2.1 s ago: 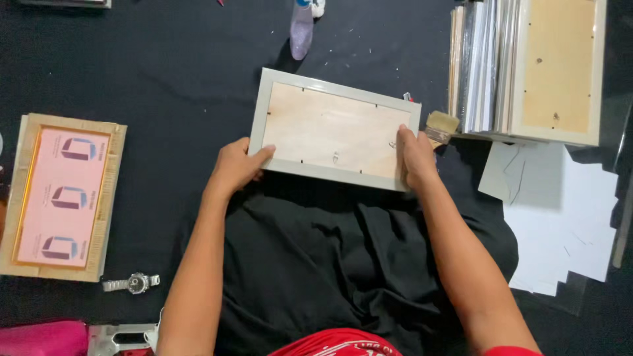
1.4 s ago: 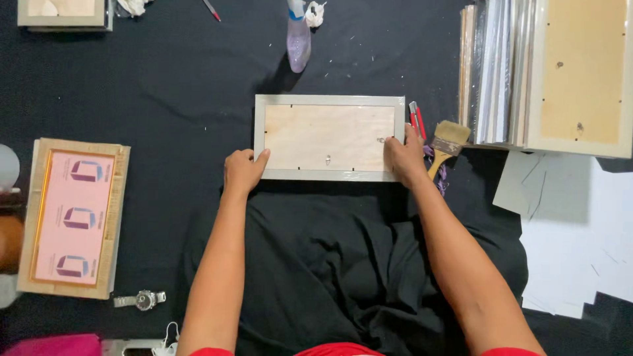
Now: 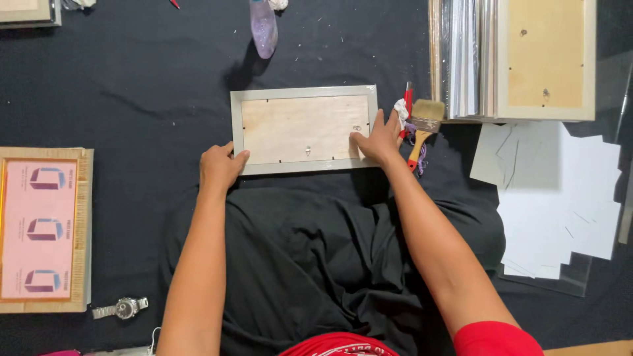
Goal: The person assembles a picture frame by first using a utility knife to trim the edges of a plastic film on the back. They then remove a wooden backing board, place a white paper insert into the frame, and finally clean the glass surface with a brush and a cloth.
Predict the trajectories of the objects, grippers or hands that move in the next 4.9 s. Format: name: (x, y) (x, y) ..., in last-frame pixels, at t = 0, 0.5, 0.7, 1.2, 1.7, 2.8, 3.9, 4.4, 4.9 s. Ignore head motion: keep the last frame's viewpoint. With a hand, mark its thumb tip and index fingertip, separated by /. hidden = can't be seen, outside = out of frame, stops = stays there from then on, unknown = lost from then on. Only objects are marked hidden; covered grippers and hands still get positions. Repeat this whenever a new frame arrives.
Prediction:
red utility knife with purple cord: (408, 107) (403, 110) (396, 113) (422, 90) (356, 75) (347, 89) (342, 67) (333, 87) (325, 87)
left hand: (244, 153)/(232, 143) (242, 150)/(236, 144) (240, 149)/(235, 143) (252, 156)/(234, 132) (325, 150)/(318, 122) (320, 177)/(326, 126) (328, 174)/(333, 125) stops
right hand: (352, 136)/(381, 112) (396, 122)/(408, 115) (396, 128)/(405, 125) (430, 93)/(434, 86) (392, 101)/(402, 130) (383, 119)/(382, 97) (385, 104)/(391, 73) (366, 119)/(370, 91) (367, 119)/(364, 92)

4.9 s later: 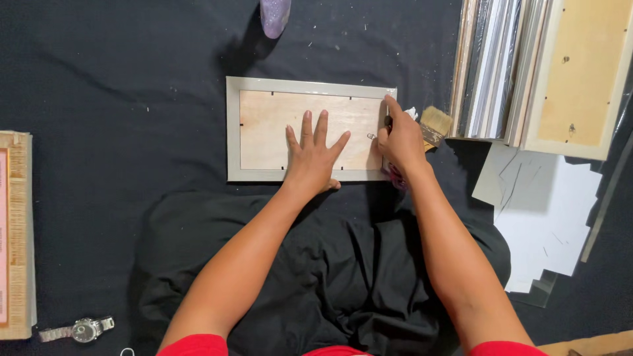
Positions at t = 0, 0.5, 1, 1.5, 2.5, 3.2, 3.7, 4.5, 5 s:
red utility knife with purple cord: (389, 126) (387, 127) (386, 163) (387, 197) (256, 137) (257, 190) (270, 181) (302, 175) (374, 177)
left hand: (338, 187)/(348, 133) (337, 188)/(348, 133) (336, 188)/(346, 134) (337, 186)/(341, 130) (235, 126)/(230, 120) (227, 116)/(223, 117) (244, 166)/(222, 137) (244, 155)/(226, 161) (243, 155)/(224, 166)
right hand: (386, 130)/(386, 98) (385, 131)/(387, 99) (379, 159)/(381, 125) (376, 196)/(380, 159) (243, 121)/(248, 90) (240, 179)/(244, 148) (274, 187)/(247, 168) (288, 184)/(262, 168) (375, 178)/(349, 168)

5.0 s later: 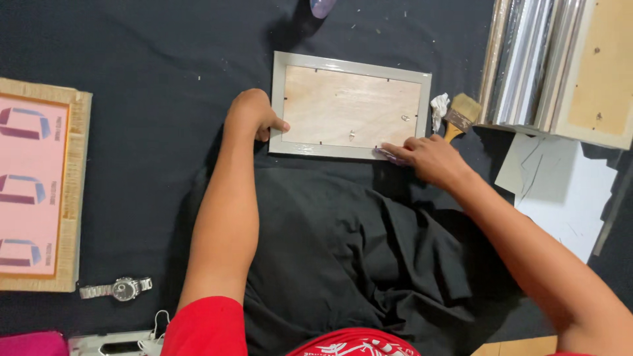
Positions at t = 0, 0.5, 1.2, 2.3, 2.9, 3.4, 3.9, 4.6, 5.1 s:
red utility knife with purple cord: (408, 156) (446, 146) (330, 73) (466, 125) (404, 120) (393, 107) (390, 105) (395, 113) (397, 112)
left hand: (286, 127)/(267, 137) (289, 118)/(268, 129) (297, 85)/(282, 45) (329, 93)/(315, 45) (382, 92)/(379, 66) (383, 90)/(386, 74) (379, 88)/(385, 75) (383, 83)/(382, 60) (383, 79)/(379, 71)
right hand: (409, 157)/(384, 146) (444, 145)/(418, 128) (331, 76)/(304, 66) (472, 92)/(464, 105) (405, 108)/(402, 98) (393, 88)/(395, 91) (389, 83)/(391, 86) (403, 94)/(402, 96) (407, 94)/(404, 95)

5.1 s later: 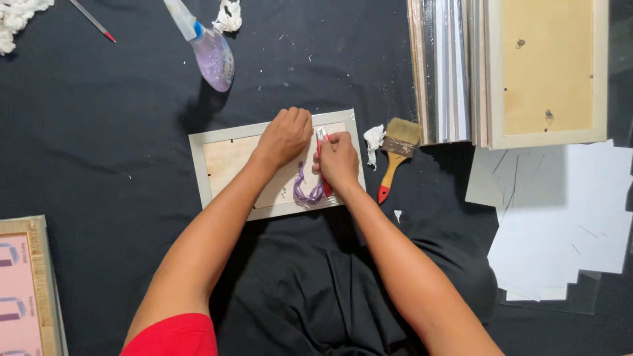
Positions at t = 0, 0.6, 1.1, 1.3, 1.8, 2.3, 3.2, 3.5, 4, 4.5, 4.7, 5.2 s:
red utility knife with purple cord: (322, 160) (325, 161) (313, 176) (274, 190) (227, 178) (220, 177) (326, 211) (316, 202) (321, 194) (256, 179) (245, 177) (235, 176)
left hand: (309, 126)/(304, 118) (312, 130)/(306, 101) (213, 154)/(205, 128) (224, 141)/(221, 121) (225, 143)/(219, 132) (224, 142)/(217, 133) (234, 142)/(229, 128) (231, 142)/(228, 130) (207, 137)/(172, 105) (219, 197)/(200, 199) (220, 189)/(207, 193) (219, 187)/(207, 185)
right hand: (325, 141)/(327, 140) (324, 143)/(326, 139) (301, 162)/(304, 162) (257, 176)/(262, 175) (219, 160)/(226, 167) (209, 157)/(217, 166) (312, 220)/(322, 206) (299, 207)/(314, 193) (312, 199)/(325, 190) (256, 190)/(250, 175) (246, 184)/(240, 172) (236, 187)/(233, 173)

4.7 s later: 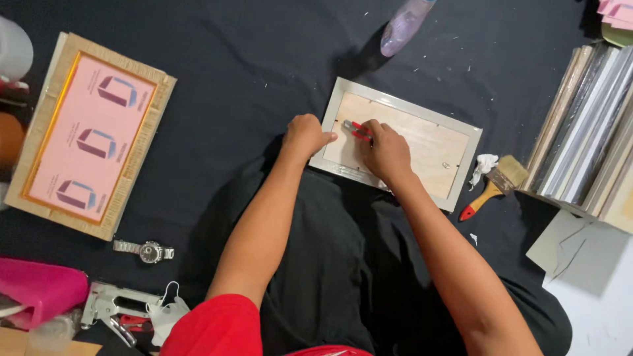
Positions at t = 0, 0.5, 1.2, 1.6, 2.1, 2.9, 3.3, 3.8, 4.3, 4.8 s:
red utility knife with purple cord: (366, 135) (359, 130) (364, 130) (413, 159) (383, 159) (389, 168) (445, 174) (441, 181) (435, 177) (438, 182)
left hand: (333, 135)/(314, 133) (334, 133)/(319, 126) (333, 136)/(315, 124) (350, 159)/(344, 144) (353, 159)/(343, 147) (354, 160)/(342, 144) (365, 158)/(357, 145) (394, 200)/(409, 172) (398, 196)/(407, 173) (400, 195)/(409, 178)
right hand: (364, 142)/(363, 130) (354, 140)/(355, 127) (350, 131)/(357, 129) (407, 162)/(407, 155) (372, 165)/(376, 158) (370, 167)/(374, 167) (428, 173)/(436, 169) (428, 186)/(429, 181) (424, 185)/(421, 176) (423, 188)/(425, 182)

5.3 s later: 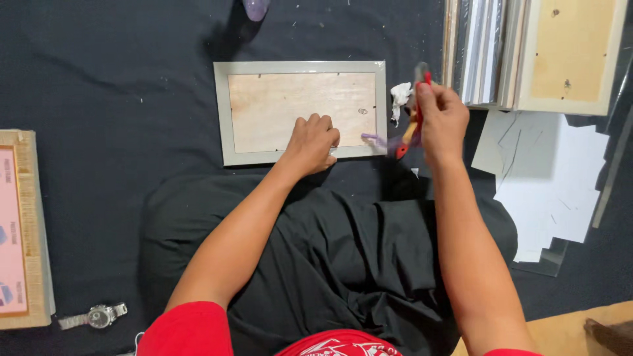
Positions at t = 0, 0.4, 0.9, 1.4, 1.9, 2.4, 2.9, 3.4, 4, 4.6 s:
red utility knife with purple cord: (420, 104) (378, 134) (341, 132) (344, 125) (350, 128) (353, 134) (389, 118) (386, 121) (421, 132) (421, 132)
left hand: (332, 159)/(331, 145) (335, 154)/(333, 130) (311, 122)/(319, 102) (305, 134)/(318, 103) (321, 122)/(318, 103) (323, 121)/(319, 101) (307, 113)/(299, 81) (311, 120)/(298, 87) (220, 128)/(198, 95) (236, 113)/(216, 106)
right hand: (419, 85)/(417, 90) (384, 112)/(381, 117) (358, 119)/(351, 125) (361, 111)/(352, 117) (366, 118)/(357, 117) (368, 121)/(360, 118) (369, 107)/(388, 105) (375, 111)/(382, 111) (370, 114)/(376, 109) (366, 114)/(368, 115)

